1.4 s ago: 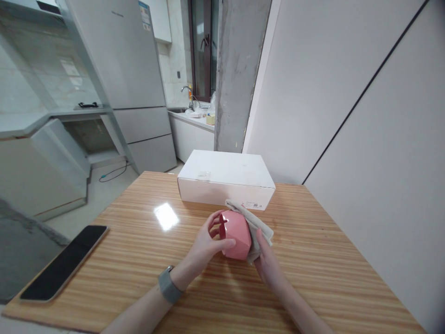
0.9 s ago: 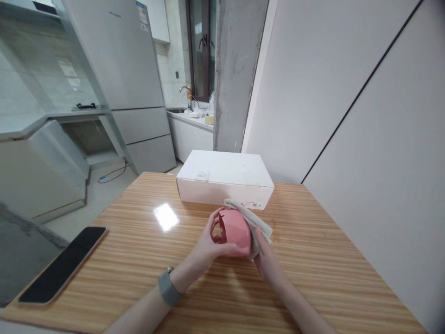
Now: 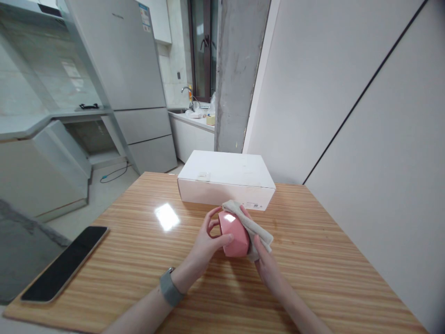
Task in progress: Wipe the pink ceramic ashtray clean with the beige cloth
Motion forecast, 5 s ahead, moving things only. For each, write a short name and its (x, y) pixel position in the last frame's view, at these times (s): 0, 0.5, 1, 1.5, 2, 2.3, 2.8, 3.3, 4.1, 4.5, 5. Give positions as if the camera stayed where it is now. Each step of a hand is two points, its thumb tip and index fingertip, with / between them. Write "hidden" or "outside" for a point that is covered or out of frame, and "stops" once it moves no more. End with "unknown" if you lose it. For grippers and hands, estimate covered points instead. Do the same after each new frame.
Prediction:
left hand: (232, 235)/(220, 211) (241, 252)/(225, 210) (240, 248)/(223, 210) (227, 228)/(221, 212) (236, 245)/(221, 210) (228, 228)/(222, 212) (235, 244)/(219, 208) (238, 244)/(221, 210) (236, 245)/(223, 209) (234, 239)/(220, 210) (231, 235)/(220, 208)
right hand: (252, 231)/(243, 213) (258, 224)/(243, 214) (257, 226)/(243, 212) (254, 228)/(239, 215) (259, 226)/(241, 219) (254, 230)/(238, 216) (255, 230)/(242, 219) (261, 227)/(243, 222) (256, 229)/(241, 219) stops

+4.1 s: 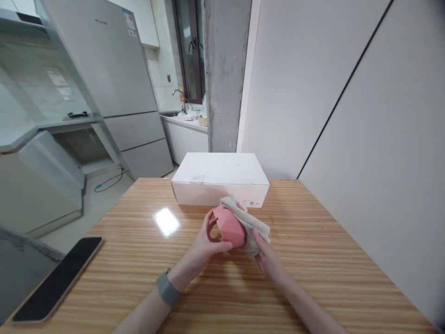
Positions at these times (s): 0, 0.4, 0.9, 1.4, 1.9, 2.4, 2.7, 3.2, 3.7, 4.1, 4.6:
left hand: (233, 244)/(219, 209) (231, 238)/(216, 210) (227, 234)/(216, 208) (222, 225)/(223, 213) (234, 247)/(216, 209) (221, 227)/(216, 208) (221, 224)/(217, 212) (233, 244)/(214, 208) (218, 224)/(217, 211) (234, 247)/(216, 205) (218, 222)/(222, 212)
right hand: (251, 226)/(237, 217) (254, 224)/(237, 218) (252, 226)/(236, 215) (246, 230)/(235, 217) (252, 227)/(239, 220) (246, 236)/(237, 217) (245, 233)/(235, 218) (252, 227)/(237, 219) (247, 236)/(236, 218) (251, 228)/(238, 213) (249, 237)/(235, 223)

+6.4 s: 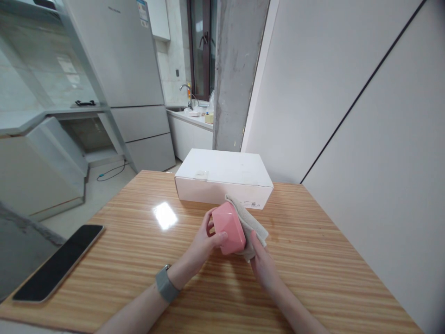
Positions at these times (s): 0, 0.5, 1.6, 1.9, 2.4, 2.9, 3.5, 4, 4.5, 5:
pink ceramic ashtray: (229, 228) (226, 227) (225, 231) (225, 230) (227, 226) (224, 229) (223, 226) (220, 222) (214, 214) (210, 211)
beige cloth: (250, 225) (247, 226) (244, 227) (245, 225) (250, 227) (247, 229) (249, 228) (248, 228) (248, 228) (244, 246)
left hand: (227, 233)/(221, 211) (223, 225)/(225, 211) (214, 215)/(232, 221) (222, 226)/(235, 222) (230, 243)/(226, 211) (216, 219)/(227, 212) (219, 222)/(229, 215) (209, 209)/(230, 218) (200, 205)/(222, 210) (207, 211)/(209, 197)
right hand: (251, 229)/(238, 219) (247, 236)/(236, 224) (245, 245)/(241, 228) (246, 240)/(240, 225) (251, 235)/(240, 222) (252, 240)/(239, 227) (254, 236)/(241, 226) (255, 236)/(242, 228) (257, 223)/(247, 218) (262, 227)/(252, 225)

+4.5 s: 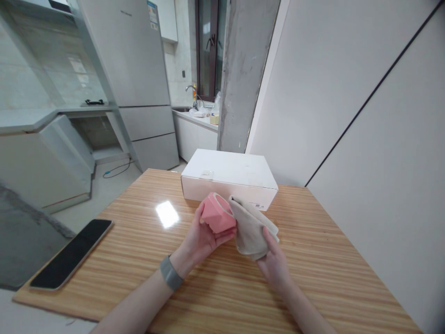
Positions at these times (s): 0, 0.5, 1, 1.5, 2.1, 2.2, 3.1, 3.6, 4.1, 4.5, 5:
pink ceramic ashtray: (218, 213) (216, 210) (225, 221) (225, 221) (230, 225) (230, 227) (244, 234) (280, 228) (283, 230) (284, 231) (285, 234)
beige cloth: (252, 228) (249, 248) (300, 326) (308, 313) (319, 326) stops
left hand: (206, 204)/(226, 210) (213, 210)/(214, 197) (229, 228)/(220, 201) (230, 229)/(221, 203) (237, 243)/(224, 205) (239, 248)/(226, 207) (240, 245)/(231, 206) (227, 221)/(223, 205) (223, 219)/(220, 204) (223, 218)/(223, 208) (228, 219)/(229, 220)
right hand: (262, 224)/(251, 219) (266, 228)/(256, 226) (307, 298)/(292, 288) (315, 279)/(315, 251) (274, 249)/(268, 230) (258, 254)/(255, 221) (243, 258)/(249, 217) (279, 243)/(287, 218) (282, 245)/(291, 220) (283, 249)/(291, 219) (288, 228)/(278, 218)

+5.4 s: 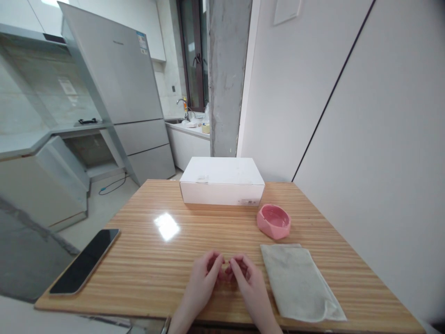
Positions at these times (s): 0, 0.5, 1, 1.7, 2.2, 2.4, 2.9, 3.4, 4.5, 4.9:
left hand: (223, 255)/(224, 267) (228, 264)/(231, 275) stops
right hand: (231, 260)/(229, 267) (228, 268)/(224, 274) stops

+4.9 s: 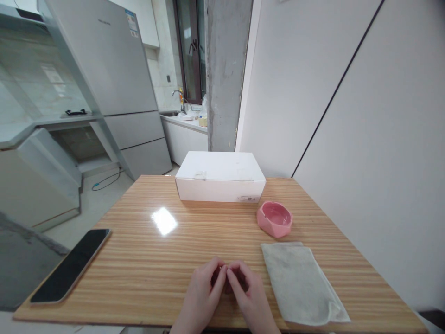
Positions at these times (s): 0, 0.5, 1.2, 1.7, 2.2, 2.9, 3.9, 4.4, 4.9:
pink ceramic ashtray: (275, 219) (275, 219) (275, 219) (277, 218) (275, 218) (152, 208) (148, 214) stops
left hand: (227, 268)/(231, 277) (227, 268)/(232, 275) (234, 257)/(234, 263) (283, 240)/(266, 196) (281, 237)/(271, 204) (162, 213)/(143, 202) (227, 240)/(233, 233) (305, 258)/(299, 253) (293, 246)/(293, 245)
right hand: (227, 271)/(222, 276) (227, 270)/(224, 277) (232, 271)/(234, 294) (237, 270)/(237, 295) (235, 270)/(236, 295) (235, 269)/(234, 293) (307, 286)/(313, 275) unknown

